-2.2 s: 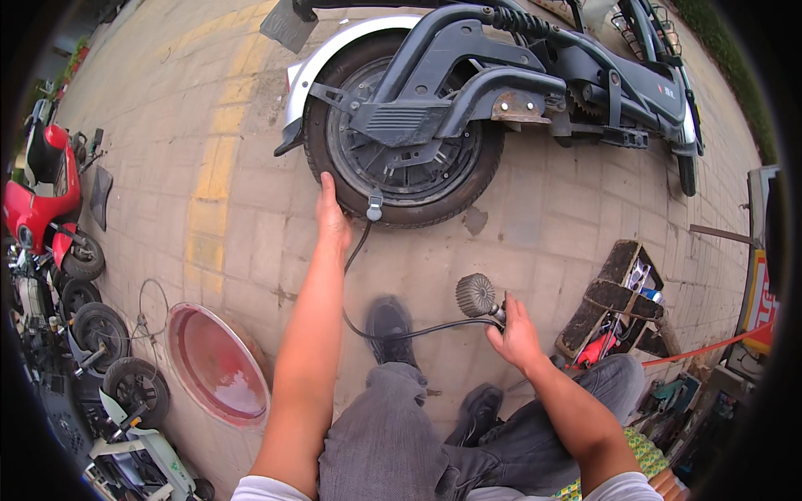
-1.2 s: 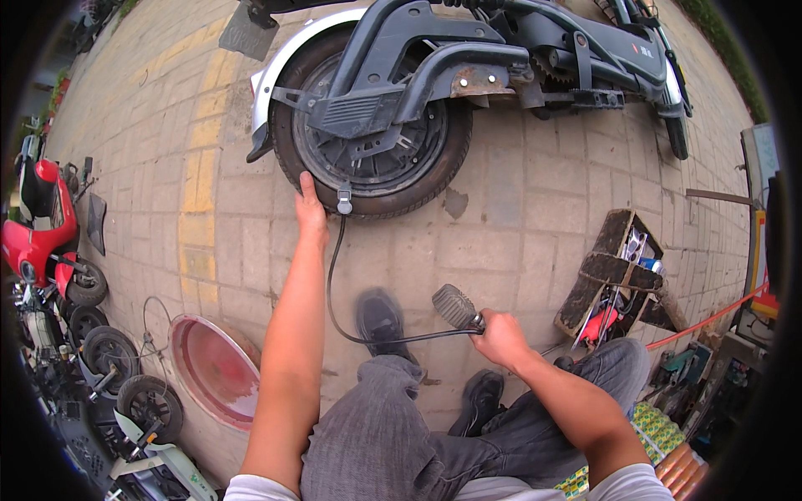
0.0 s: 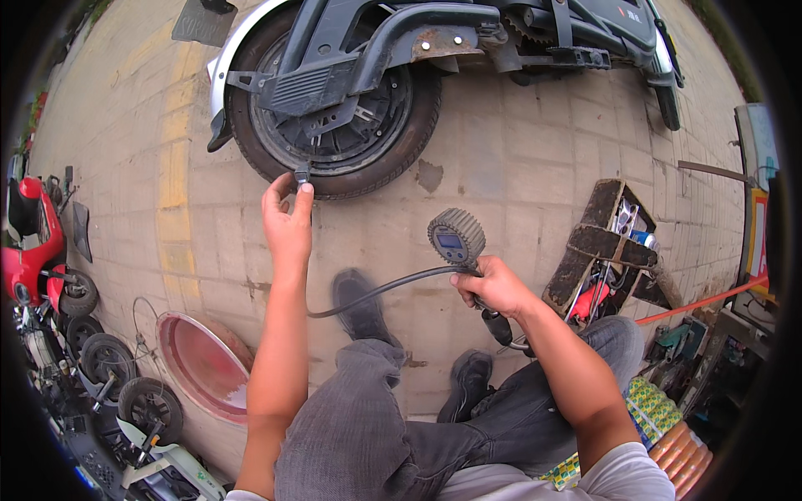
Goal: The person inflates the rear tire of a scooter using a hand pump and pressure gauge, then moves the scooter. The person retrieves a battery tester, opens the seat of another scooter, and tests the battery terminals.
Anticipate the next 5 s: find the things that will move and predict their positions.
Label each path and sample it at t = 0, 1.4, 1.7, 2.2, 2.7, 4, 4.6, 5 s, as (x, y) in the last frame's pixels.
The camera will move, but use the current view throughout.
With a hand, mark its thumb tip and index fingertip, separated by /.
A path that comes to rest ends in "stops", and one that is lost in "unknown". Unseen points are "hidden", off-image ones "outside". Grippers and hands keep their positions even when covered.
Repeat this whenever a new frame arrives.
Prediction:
tire inflator with round gauge and black hose: (456, 239) (461, 244) (461, 246) (461, 245) (465, 239) (466, 243) (465, 246) (451, 272)
left hand: (312, 185)/(293, 175) (463, 260)/(460, 205) (461, 262)/(462, 205) (323, 197)/(315, 158) (311, 193)/(301, 158) (316, 188)/(297, 158) (309, 183)/(292, 152) (302, 182)/(288, 153)
right hand: (451, 281)/(463, 289) (455, 285)/(455, 290) (455, 283)/(444, 279) (460, 280)/(450, 283) (457, 276)/(464, 285) (465, 276)/(451, 278) (462, 281)/(458, 282) (470, 299)/(482, 269)

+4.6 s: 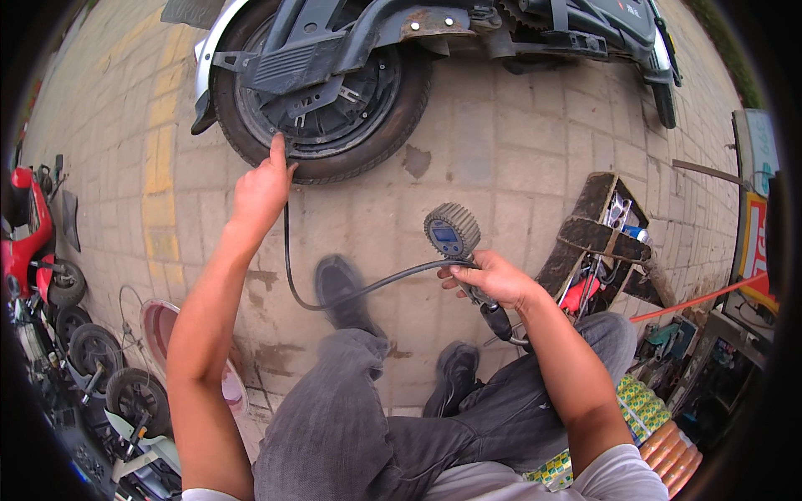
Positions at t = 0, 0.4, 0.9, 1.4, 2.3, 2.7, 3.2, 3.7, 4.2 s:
tire inflator with round gauge and black hose: (452, 234) (438, 260) (424, 275) (510, 298) (538, 287) (542, 299) (623, 274) (630, 272) (630, 272)
wooden toolbox with handle: (600, 244) (600, 244) (600, 244) (600, 244) (600, 244) (600, 244) (600, 244) (597, 256) (634, 290)
orange air hose with black coupler: (692, 303) (684, 305) (684, 312) (682, 339) (682, 380) (681, 311) stops
left hand: (293, 167)/(277, 134) (286, 165)/(273, 135) (307, 199)/(301, 172) (497, 290)/(513, 247) (522, 312)/(537, 268) (552, 305)/(532, 292) (616, 284)/(606, 265) (523, 277)/(516, 268) (424, 229)/(423, 223)
right hand: (448, 270)/(444, 271) (457, 289)/(469, 258) (479, 314)/(490, 294) (561, 362)/(567, 341) (578, 393)/(589, 385) (592, 322)/(602, 303) (620, 331)/(631, 326) (644, 282)/(654, 270) (665, 324)/(673, 318)

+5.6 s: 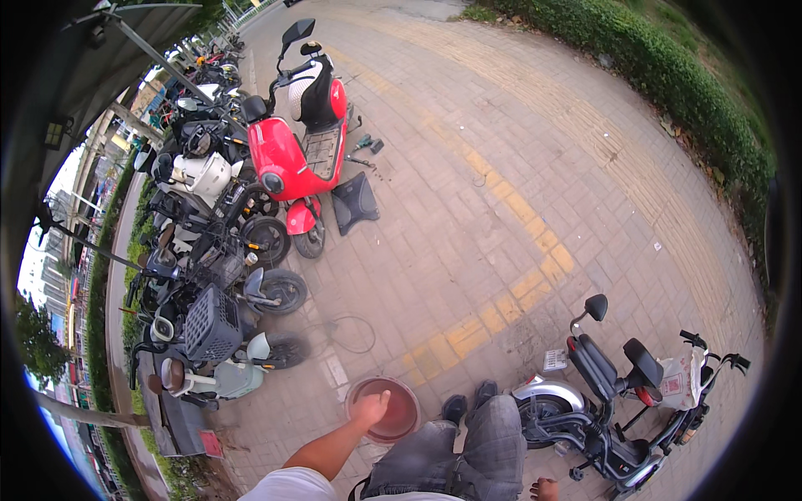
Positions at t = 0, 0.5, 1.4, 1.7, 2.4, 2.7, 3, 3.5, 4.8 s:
black and silver electric scooter: (614, 420) (614, 420) (591, 402) (595, 402) (614, 425) (609, 442) (583, 455) (571, 465) (658, 451)
left hand: (388, 393)/(383, 403) (481, 259)/(472, 274) (578, 303)/(565, 303) (578, 301)/(576, 298) (589, 307)/(585, 306) (566, 327)/(564, 327) (536, 357)/(529, 350) unknown
right hand: (539, 476)/(537, 477) (590, 333)/(584, 339) (590, 300)/(583, 310) (590, 305)/(589, 304) (581, 336)/(584, 331) (529, 384)/(534, 376) (493, 383)/(476, 379) (467, 399)/(453, 391) (655, 480)/(640, 493)

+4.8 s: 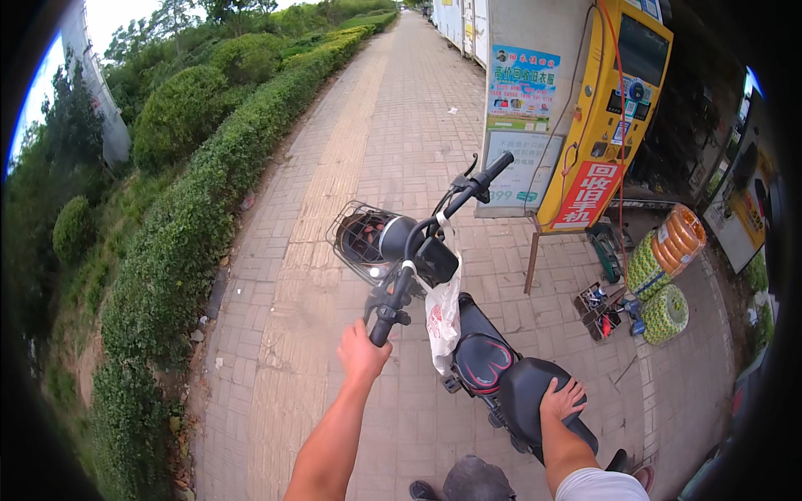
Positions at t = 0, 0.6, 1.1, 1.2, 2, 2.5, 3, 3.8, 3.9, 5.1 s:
black and silver electric scooter: (489, 363) (413, 251) (395, 176) (398, 165) (451, 120) (470, 113) (482, 106) (490, 89) stops
left hand: (385, 344)/(362, 321) (313, 191)/(311, 171) (342, 109)/(355, 99) (352, 101)/(365, 93) (441, 71)/(446, 68) (456, 71)/(466, 67) (463, 79)/(465, 74) (472, 72)/(467, 71) (472, 71)/(467, 70) (490, 71)/(482, 68)
right hand: (556, 381)/(576, 379) (489, 301)/(509, 301) (454, 238)/(471, 240) (450, 229)/(467, 231) (469, 173)/(480, 178) (472, 152)/(481, 157) (492, 140)/(499, 145) (506, 128)/(512, 132) (506, 131)/(511, 138) (523, 132)/(526, 140)

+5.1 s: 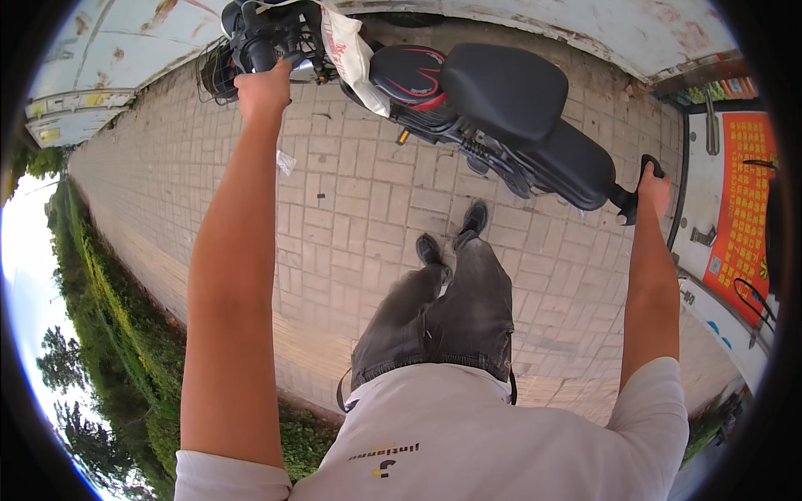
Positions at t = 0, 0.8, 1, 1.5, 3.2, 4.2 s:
left hand: (288, 61)/(248, 86) (294, 84)/(263, 103) (297, 80)/(267, 99) (282, 143)/(256, 155) (666, 386)/(669, 380) (706, 311)/(703, 307)
right hand: (649, 163)/(663, 175) (643, 174)/(655, 182) (641, 174)/(654, 181) (630, 208)/(642, 212) (675, 385)/(675, 375) (675, 402)/(672, 400)

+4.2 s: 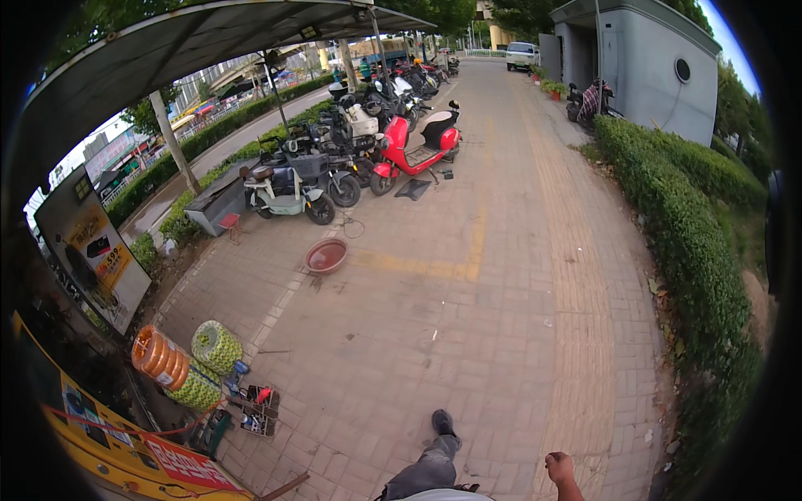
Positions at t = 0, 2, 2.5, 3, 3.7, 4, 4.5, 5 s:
left hand: (345, 499)/outside (236, 335)/(239, 338) (196, 332)/(198, 335) (143, 326)/(146, 331) (122, 371)/(126, 374) (106, 382)/(111, 386) (95, 380)/(99, 384) (90, 376)/(94, 380)
right hand: (547, 463)/(547, 463) (163, 161)/(164, 149) unknown

